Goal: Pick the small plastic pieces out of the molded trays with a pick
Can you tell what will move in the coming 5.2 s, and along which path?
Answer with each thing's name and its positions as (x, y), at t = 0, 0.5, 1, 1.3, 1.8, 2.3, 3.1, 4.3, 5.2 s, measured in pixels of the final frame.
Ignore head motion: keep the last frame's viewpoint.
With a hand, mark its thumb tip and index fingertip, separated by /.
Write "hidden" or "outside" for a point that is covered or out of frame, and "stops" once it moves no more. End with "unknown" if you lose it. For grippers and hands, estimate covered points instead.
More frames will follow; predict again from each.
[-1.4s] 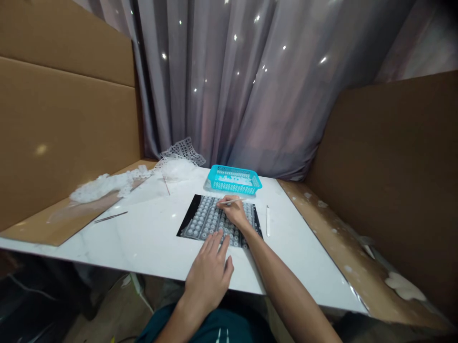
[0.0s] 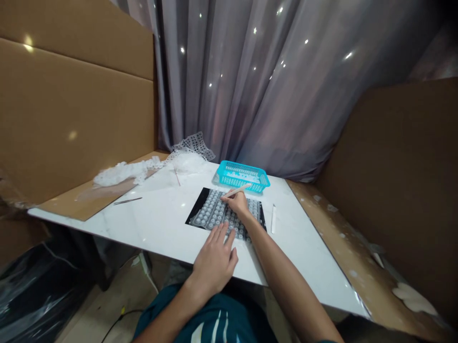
white-handled pick: (235, 191) (234, 197) (234, 198) (235, 198) (233, 200) (235, 191) (237, 197) (239, 196) (242, 190)

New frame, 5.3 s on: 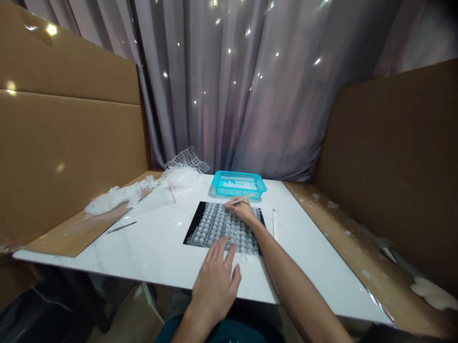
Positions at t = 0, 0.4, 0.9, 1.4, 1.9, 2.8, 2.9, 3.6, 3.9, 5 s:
white-handled pick: (240, 201) (238, 203) (235, 206) (239, 201) (235, 203) (227, 207) (228, 205) (238, 203) (235, 204) (237, 196)

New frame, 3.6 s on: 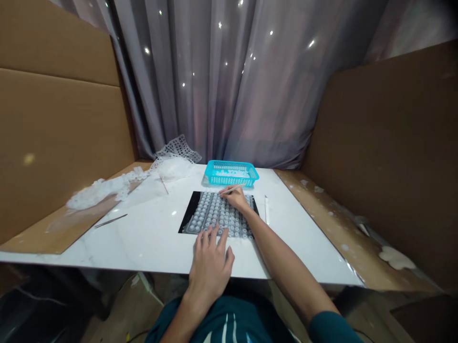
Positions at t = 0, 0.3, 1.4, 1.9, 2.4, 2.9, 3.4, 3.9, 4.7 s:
white-handled pick: (231, 191) (229, 192) (230, 185) (227, 197) (230, 186) (225, 193) (242, 183) (236, 190) (236, 190)
right hand: (221, 194)/(221, 195) (222, 195)/(221, 197) (219, 191)/(220, 192) (222, 195)/(221, 195) (224, 193)/(221, 192) (225, 195)/(222, 195) (233, 184)/(232, 188) (227, 190)/(226, 190) (225, 190)/(225, 190)

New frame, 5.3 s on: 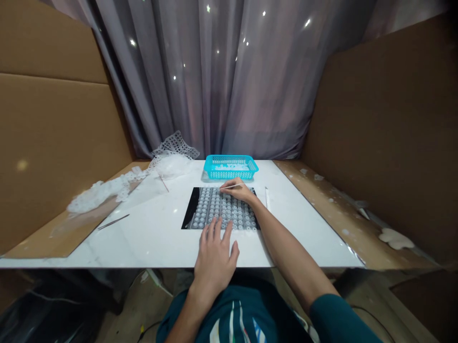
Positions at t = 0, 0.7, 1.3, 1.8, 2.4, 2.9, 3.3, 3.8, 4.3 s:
white-handled pick: (231, 188) (232, 178) (224, 186) (219, 193) (224, 187) (226, 185) (224, 188) (223, 187) (218, 188)

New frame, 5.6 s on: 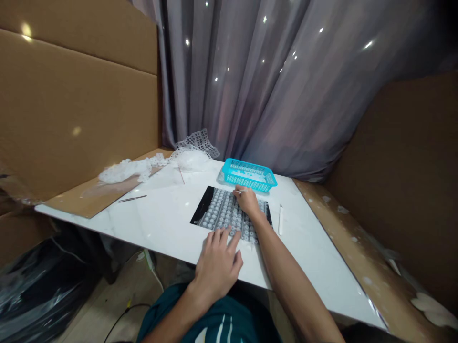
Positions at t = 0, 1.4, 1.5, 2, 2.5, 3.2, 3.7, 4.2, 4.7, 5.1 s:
white-handled pick: (238, 192) (242, 186) (242, 186) (235, 191) (248, 186) (237, 188) (244, 184) (245, 182) (236, 187) (245, 183)

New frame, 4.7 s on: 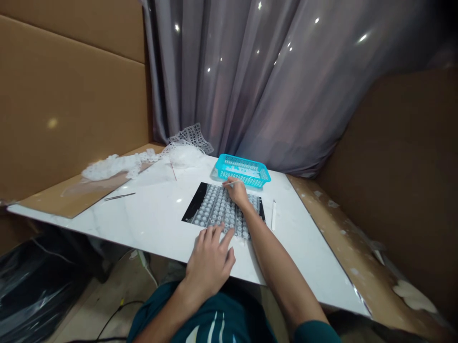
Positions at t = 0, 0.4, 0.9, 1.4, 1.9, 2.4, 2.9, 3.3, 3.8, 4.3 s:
white-handled pick: (229, 184) (239, 179) (245, 178) (240, 180) (223, 185) (233, 182) (222, 208) (218, 212) (221, 228) (222, 210)
left hand: (230, 247)/(235, 228) (230, 247)/(235, 228) (230, 248)/(236, 226) (203, 220)/(212, 212) (197, 229)/(205, 218) (198, 237)/(207, 219) (195, 238)/(204, 227) stops
right hand: (225, 184)/(227, 188) (227, 181)/(231, 185) (232, 178)/(234, 181) (228, 179)/(230, 183) (213, 191)/(216, 191) (216, 188)/(218, 189) (208, 223)/(208, 219) (207, 225)/(206, 220) (206, 228)/(204, 230) (203, 217)/(205, 219)

